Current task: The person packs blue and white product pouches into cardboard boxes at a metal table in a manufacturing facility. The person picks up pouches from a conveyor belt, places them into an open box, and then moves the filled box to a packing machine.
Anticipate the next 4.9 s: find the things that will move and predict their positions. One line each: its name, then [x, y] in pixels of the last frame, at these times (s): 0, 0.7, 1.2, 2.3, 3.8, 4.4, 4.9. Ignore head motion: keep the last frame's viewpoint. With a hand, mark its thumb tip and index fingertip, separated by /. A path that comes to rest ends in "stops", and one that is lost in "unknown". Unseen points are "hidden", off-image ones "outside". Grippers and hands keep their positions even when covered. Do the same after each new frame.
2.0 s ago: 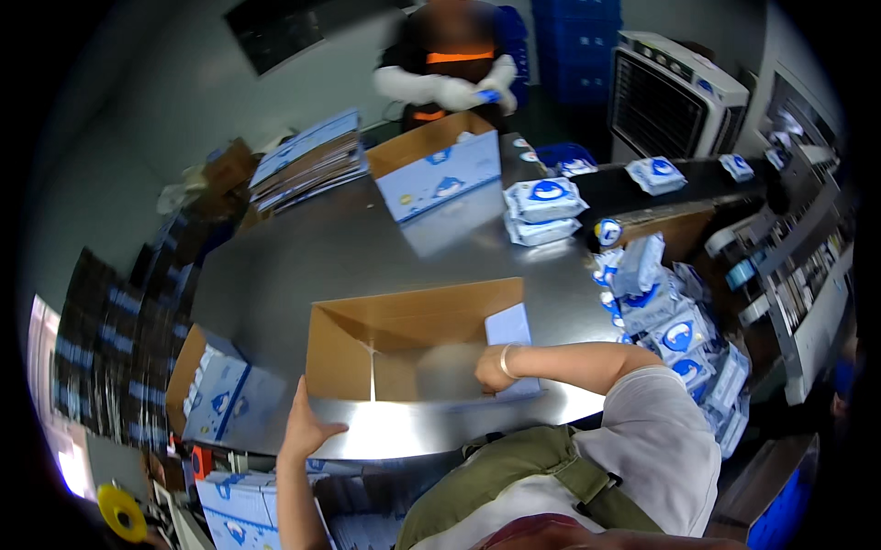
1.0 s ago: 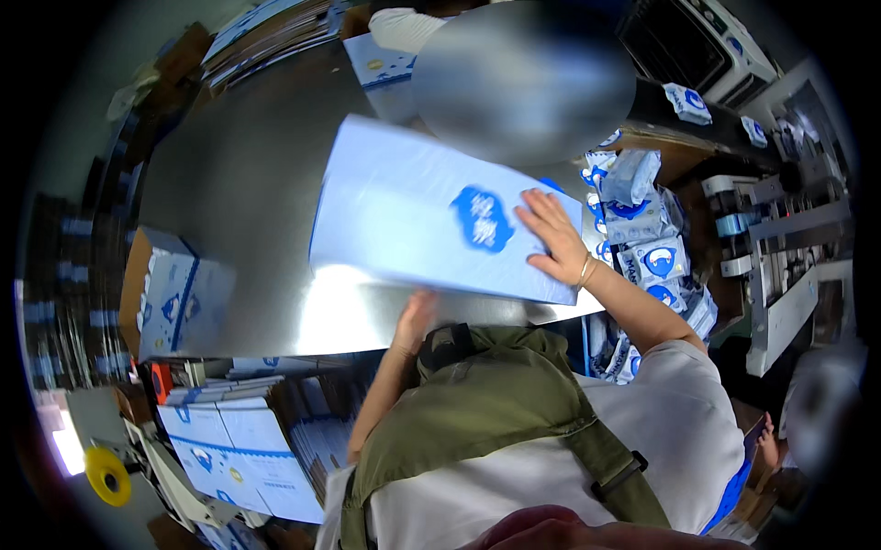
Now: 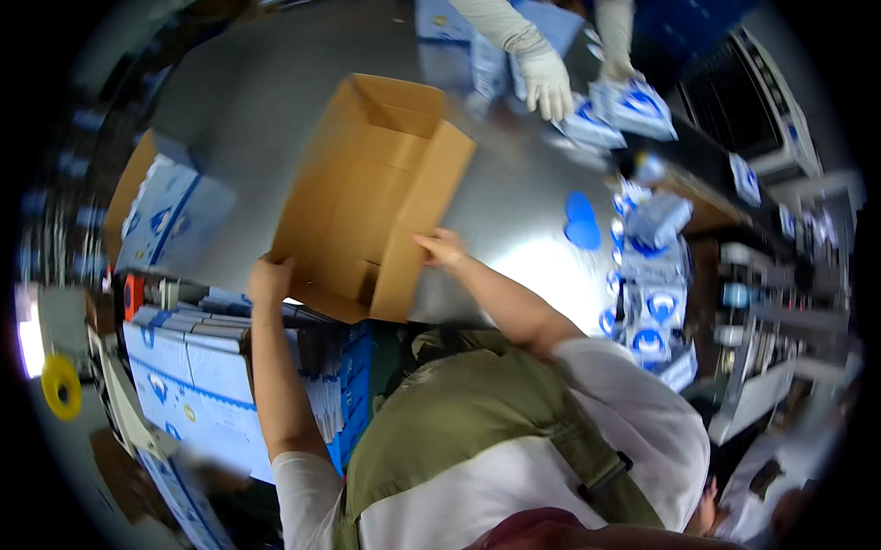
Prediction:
blue printed cardboard box: [369, 199] [340, 189] [328, 184] [337, 177] [339, 169] [335, 198] [351, 192]
blue plastic lids: [581, 221] [605, 212] [605, 241] [608, 264] hidden hidden hidden
blue and white pouch: hidden hidden hidden [665, 126] [665, 126] [594, 86] [547, 151]
left hand: [291, 259]/[279, 257] [270, 255]/[261, 262] [259, 255]/[252, 250] [271, 251]/[260, 246] [262, 253]/[258, 252] [265, 278]/[260, 277] [275, 268]/[266, 264]
right hand: [412, 236]/[415, 240] [561, 236]/[567, 207] [549, 262]/[573, 239] [566, 282]/[550, 257] [674, 306]/[693, 289] [613, 111]/[615, 68] [564, 175]/[565, 136]

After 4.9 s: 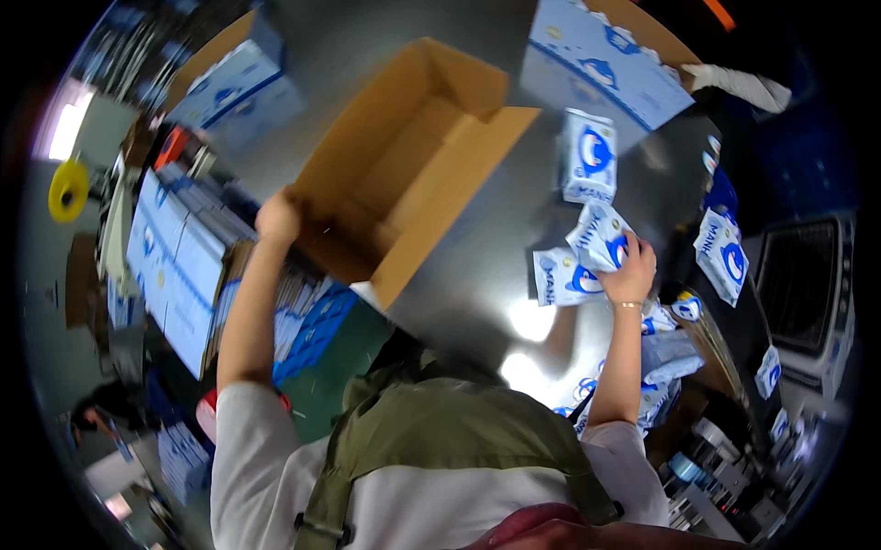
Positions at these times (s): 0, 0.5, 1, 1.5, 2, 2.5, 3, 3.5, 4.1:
blue printed cardboard box: [399, 168] [417, 165] [350, 155] stops
blue and white pouch: [602, 236] [357, 209] [298, 211] stops
blue and white pouch: [564, 278] [564, 278] [564, 278] [540, 286] [452, 318] [466, 311] [457, 315] [448, 299] [338, 170]
blue and white pouch: [589, 157] [589, 157] [589, 157] [589, 157] [589, 157] [589, 157] [559, 184] [561, 233] [435, 49]
blue and white pouch: [721, 254] [721, 254] [721, 254] [721, 254] [511, 296] [497, 274] [497, 274] [489, 279] [352, 139]
blue and white pouch: [768, 371] [768, 371] [768, 371] [690, 201] [562, 293] [525, 246] [525, 246] [525, 254] [384, 96]
left hand: [295, 200]/[291, 191] [309, 192]/[311, 188] [429, 214]/[429, 185] [501, 309]/[534, 266] [413, 318]/[451, 286] [456, 279]/[456, 250] [461, 314]/[456, 310] [444, 307]/[450, 296] [318, 183]/[314, 173]
right hand: [604, 267]/[629, 232] [367, 219]/[371, 195] [662, 270]/[689, 243] [686, 232]/[702, 195] [526, 319]/[568, 283] [530, 186]/[553, 169] [572, 212]/[581, 176] [582, 245]/[574, 233] [455, 62]/[459, 39]

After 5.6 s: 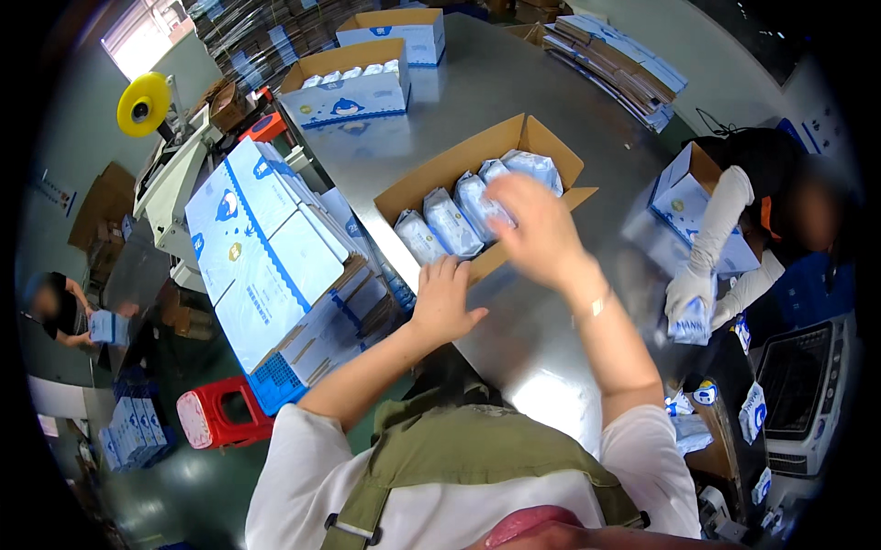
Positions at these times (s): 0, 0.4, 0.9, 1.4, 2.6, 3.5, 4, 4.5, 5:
blue printed cardboard box: [479, 199] [486, 213] [496, 208] [421, 80] stops
blue printed cardboard box: [264, 250] [264, 250] [264, 250] [267, 251] [577, 292] [608, 276] [583, 313] [546, 263] [524, 251]
blue and white pouch: hidden hidden hidden hidden hidden hidden [758, 400] [758, 400] [725, 319]
left hand: [481, 310]/[469, 264] [464, 298]/[463, 284] [441, 296]/[451, 272] [247, 303]/[228, 311] [472, 303]/[492, 279] [555, 332]/[560, 305] [557, 385]/[569, 368] [451, 236]/[446, 228] [446, 237]/[438, 231]
right hand: [497, 225]/[495, 199] [542, 212]/[552, 197] [497, 249]/[501, 243] [385, 141]/[383, 150] [588, 361]/[589, 360] [632, 370]/[648, 348] [602, 341]/[619, 335] [560, 326]/[556, 329] [693, 327]/[702, 297]

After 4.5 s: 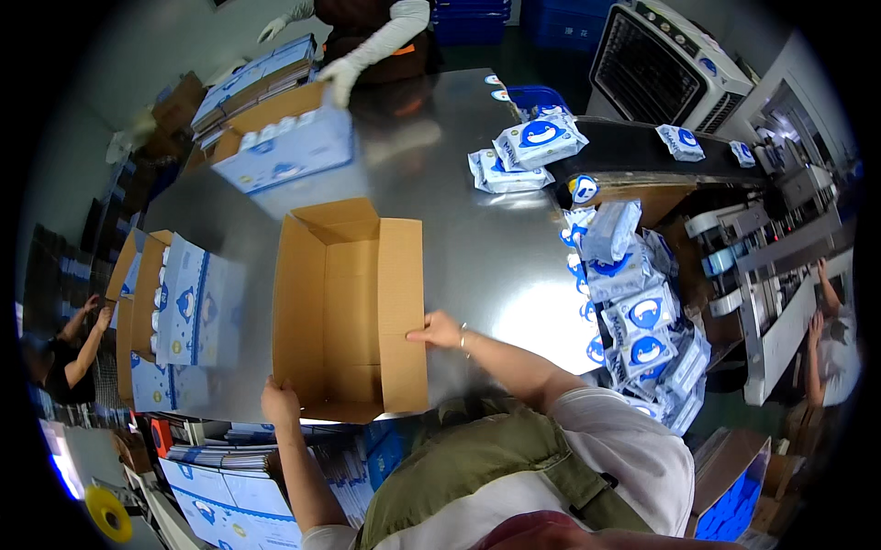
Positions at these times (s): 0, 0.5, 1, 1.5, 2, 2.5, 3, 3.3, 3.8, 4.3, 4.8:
blue printed cardboard box: [347, 309] [330, 323] [344, 291] [344, 298] [286, 313] stops
blue and white pouch: [540, 139] [500, 153] [419, 219] [295, 388] stops
blue and white pouch: [508, 172] [508, 172] [508, 172] [508, 172] [465, 335] [465, 306] [450, 343] [429, 381] [445, 349] [443, 360] [367, 360]
blue and white pouch: [680, 142] [680, 142] [680, 142] [680, 142] [680, 142] [680, 142] [474, 289] [457, 333] [452, 320] [452, 320] [405, 301]
blue and white pouch: [743, 154] [743, 154] [743, 154] [743, 154] [743, 154] [529, 153] [489, 256] [469, 287] [453, 281] [453, 281] [430, 239]
blue and white pouch: hidden [737, 156] [737, 156] [737, 156] [737, 156] [737, 156] [737, 156] [737, 156] [737, 156] [482, 210] [451, 183]
left hand: [286, 382]/[280, 381] [284, 388]/[278, 391] [292, 358]/[288, 360] [288, 364]/[284, 363] [443, 338]/[448, 301] [457, 345]/[457, 312] [447, 369]/[453, 335] [430, 395]/[438, 362] [441, 374]/[439, 341] [455, 367]/[447, 368] [410, 368]/[388, 352]
right hand: [412, 324]/[417, 325] [500, 174]/[476, 149] [449, 247]/[439, 184] [401, 341]/[369, 315] [465, 324]/[453, 300] [553, 151]/[529, 122] [512, 261]/[492, 234] [476, 328]/[460, 270] [464, 248]/[448, 216] [475, 203]/[472, 197] [483, 188]/[459, 169]

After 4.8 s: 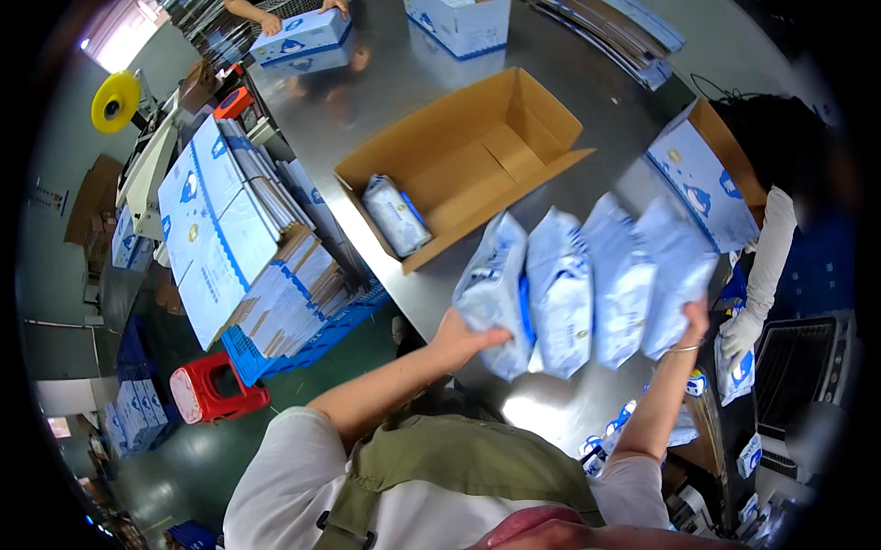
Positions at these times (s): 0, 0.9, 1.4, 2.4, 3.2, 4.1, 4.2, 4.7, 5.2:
blue printed cardboard box: [461, 165] [464, 177] [300, 51] stops
blue printed cardboard box: [213, 227] [213, 227] [199, 225] [391, 137] [522, 294] [540, 314] [542, 320] [512, 250] [511, 228]
blue and white pouch: [496, 293] [419, 195] [419, 195] hidden hidden hidden hidden hidden hidden
blue and white pouch: [560, 291] [453, 182] [453, 182] hidden hidden hidden hidden hidden hidden
blue and white pouch: [618, 280] [513, 181] [513, 181] hidden hidden hidden hidden hidden hidden
blue and white pouch: [674, 275] [544, 171] [544, 171] hidden hidden hidden hidden hidden hidden
left hand: [503, 335]/[499, 299] [405, 265]/[417, 250] [249, 254]/[235, 233] [356, 359]/[356, 314] [441, 233]/[422, 181] [509, 370]/[533, 353] [489, 332]/[519, 308] [427, 193]/[420, 178] [417, 184]/[413, 172]
right hand: [684, 309]/[685, 273] [580, 162]/[580, 160] [500, 312]/[504, 292] [553, 154]/[533, 154] [546, 337]/[578, 298] [566, 352]/[600, 361] [558, 362]/[590, 365] [526, 320]/[568, 315] [503, 295]/[522, 272]

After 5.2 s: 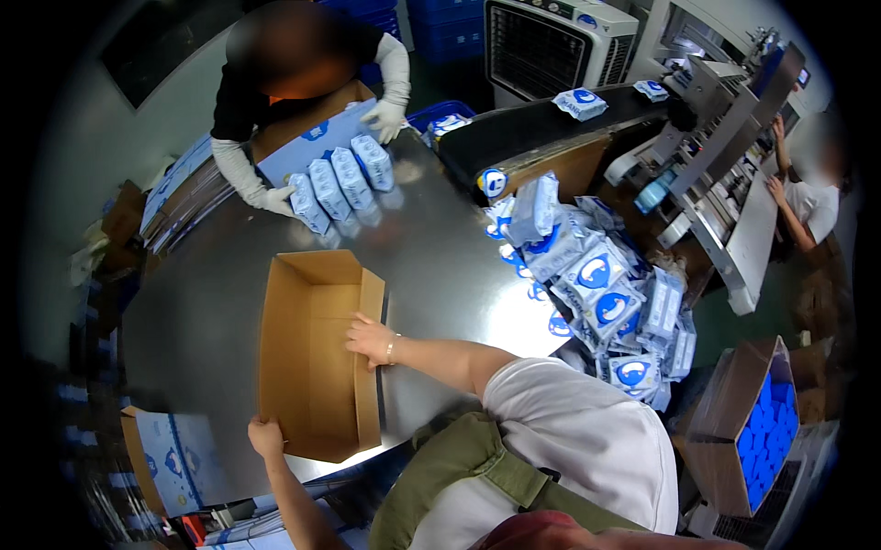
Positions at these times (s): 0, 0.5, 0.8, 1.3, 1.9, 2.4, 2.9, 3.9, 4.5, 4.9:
blue printed cardboard box: [321, 351] [328, 364] [329, 377] [337, 348] [335, 346] [283, 372] stops
blue and white pouch: [580, 103] [580, 103] [483, 106] [370, 169] [296, 429] stops
blue and white pouch: [651, 89] [651, 89] [651, 89] [651, 89] [651, 89] [651, 89] [651, 89] [368, 303] [384, 377] [418, 390]
blue and white pouch: hidden [581, 100] [581, 100] [581, 100] [581, 100] [581, 100] [581, 100] [369, 272] [379, 339] [397, 361]
left hand: [273, 416]/[265, 416] [272, 422]/[268, 433] [273, 429]/[267, 442] [277, 418]/[273, 433] [279, 414]/[276, 421] [352, 343]/[336, 322] [408, 372]/[358, 344] [405, 375]/[372, 361] [411, 408]/[381, 375] [411, 413]/[395, 367]
right hand: [374, 370]/[355, 351] [395, 340]/[372, 315] [501, 140]/[476, 110] [428, 197]/[426, 160] [343, 406]/[326, 392] [464, 334]/[465, 304] [544, 146]/[537, 117] [452, 298]/[419, 271] [414, 343]/[399, 306] [429, 328]/[430, 301]

